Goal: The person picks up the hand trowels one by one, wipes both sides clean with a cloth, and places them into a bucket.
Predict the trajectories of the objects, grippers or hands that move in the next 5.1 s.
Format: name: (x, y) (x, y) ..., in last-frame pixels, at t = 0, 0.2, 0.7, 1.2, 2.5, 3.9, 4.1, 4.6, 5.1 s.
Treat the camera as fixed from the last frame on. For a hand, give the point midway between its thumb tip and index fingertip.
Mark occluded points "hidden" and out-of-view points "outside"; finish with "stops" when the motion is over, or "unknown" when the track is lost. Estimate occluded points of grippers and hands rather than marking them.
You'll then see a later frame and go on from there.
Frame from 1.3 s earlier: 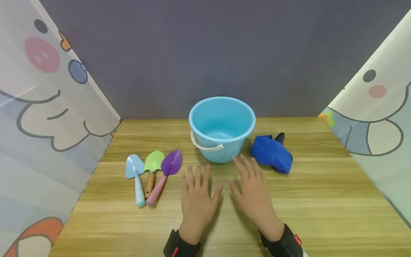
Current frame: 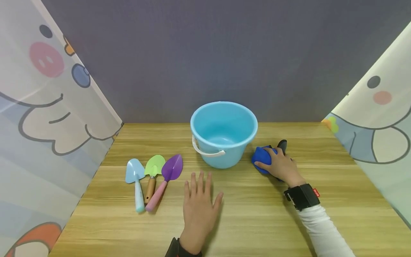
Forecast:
purple trowel with pink handle: (166, 181) (166, 181) (166, 181) (166, 181) (165, 178) (161, 163) (165, 157) (182, 145) (203, 143)
left hand: (215, 186) (215, 186) (213, 190) (184, 191) (158, 186) (154, 177) (156, 170) (174, 157) (195, 155)

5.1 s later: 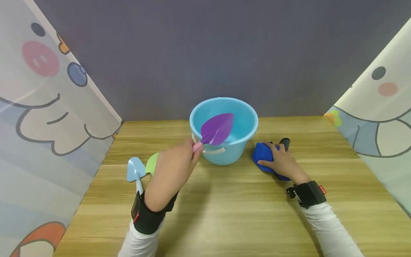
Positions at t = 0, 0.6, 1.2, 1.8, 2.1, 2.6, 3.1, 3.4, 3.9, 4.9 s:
purple trowel with pink handle: (202, 141) (218, 145) (221, 146) (218, 145) hidden hidden hidden hidden (217, 148) (220, 143)
blue cloth with black trim: (270, 158) (269, 162) (274, 153) (272, 138) (234, 138) (235, 139) (236, 137) (237, 136) (241, 133) (247, 129)
left hand: (195, 154) (212, 157) (214, 160) (211, 158) (210, 157) (212, 157) (213, 157) (214, 156) (216, 154) (217, 151)
right hand: (265, 153) (262, 157) (272, 146) (269, 141) (229, 147) (225, 152) (227, 151) (227, 150) (232, 144) (235, 139)

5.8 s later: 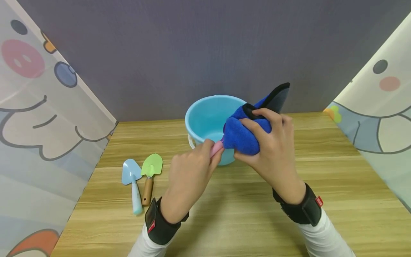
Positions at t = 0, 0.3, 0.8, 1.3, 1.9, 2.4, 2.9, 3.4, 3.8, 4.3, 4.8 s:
blue cloth with black trim: (250, 128) (255, 126) (261, 123) (268, 119) (276, 115) (279, 114) (284, 112) (302, 107) (302, 107) (301, 107) (298, 108)
right hand: (239, 136) (243, 134) (249, 128) (258, 122) (267, 117) (271, 116) (278, 113) (299, 106) (300, 105) (298, 106) (295, 109)

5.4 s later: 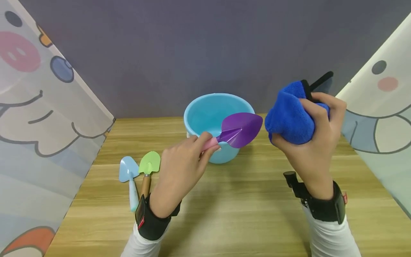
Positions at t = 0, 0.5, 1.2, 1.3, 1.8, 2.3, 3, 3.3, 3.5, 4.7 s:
purple trowel with pink handle: (220, 138) (221, 140) (221, 139) (220, 140) (209, 147) hidden hidden hidden hidden (214, 148)
blue cloth with black trim: (294, 114) (287, 121) (251, 139) (249, 140) (236, 141) (233, 143) (236, 142) (238, 141) (239, 142) (243, 140)
left hand: (213, 149) (215, 149) (213, 143) (214, 144) (206, 149) (201, 154) (204, 155) (206, 154) (206, 154) (213, 150)
right hand: (290, 115) (280, 127) (242, 151) (238, 154) (227, 160) (221, 162) (221, 162) (224, 162) (224, 162) (229, 161)

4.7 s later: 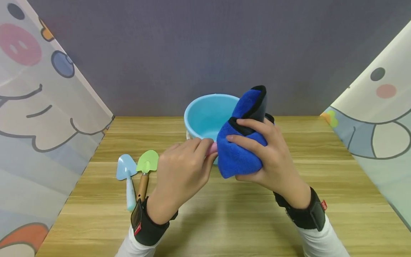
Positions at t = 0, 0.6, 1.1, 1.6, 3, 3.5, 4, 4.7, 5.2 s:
purple trowel with pink handle: (215, 147) (220, 144) (221, 143) (218, 140) (219, 141) (217, 140) (215, 138) (214, 136) (213, 135)
blue cloth with black trim: (243, 140) (248, 136) (249, 135) (254, 131) (265, 129) (270, 126) (273, 123) (282, 120) (282, 122)
left hand: (213, 149) (214, 149) (214, 149) (210, 147) (210, 145) (208, 146) (207, 145) stops
right hand: (229, 160) (236, 153) (236, 152) (244, 146) (258, 135) (264, 131) (268, 128) (278, 124) (276, 127)

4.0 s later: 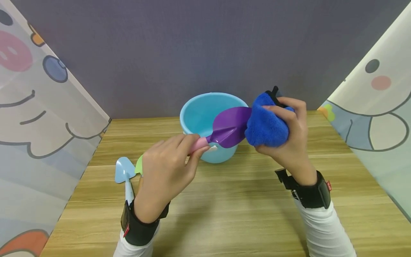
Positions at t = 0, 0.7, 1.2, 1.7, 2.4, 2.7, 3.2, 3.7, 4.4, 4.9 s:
purple trowel with pink handle: (211, 138) (209, 136) (209, 135) (209, 135) (211, 136) (212, 137) (208, 143) (212, 141) (206, 146) (212, 145)
blue cloth with black trim: (268, 121) (277, 117) (276, 120) (277, 122) (253, 136) (242, 144) (234, 149) (225, 148) (231, 143) (236, 140)
left hand: (202, 145) (201, 143) (200, 143) (201, 143) (203, 144) (205, 145) (205, 147) (195, 152) (205, 148) (207, 148)
right hand: (263, 126) (273, 122) (271, 125) (272, 129) (241, 155) (232, 170) (223, 173) (215, 170) (223, 163) (228, 159)

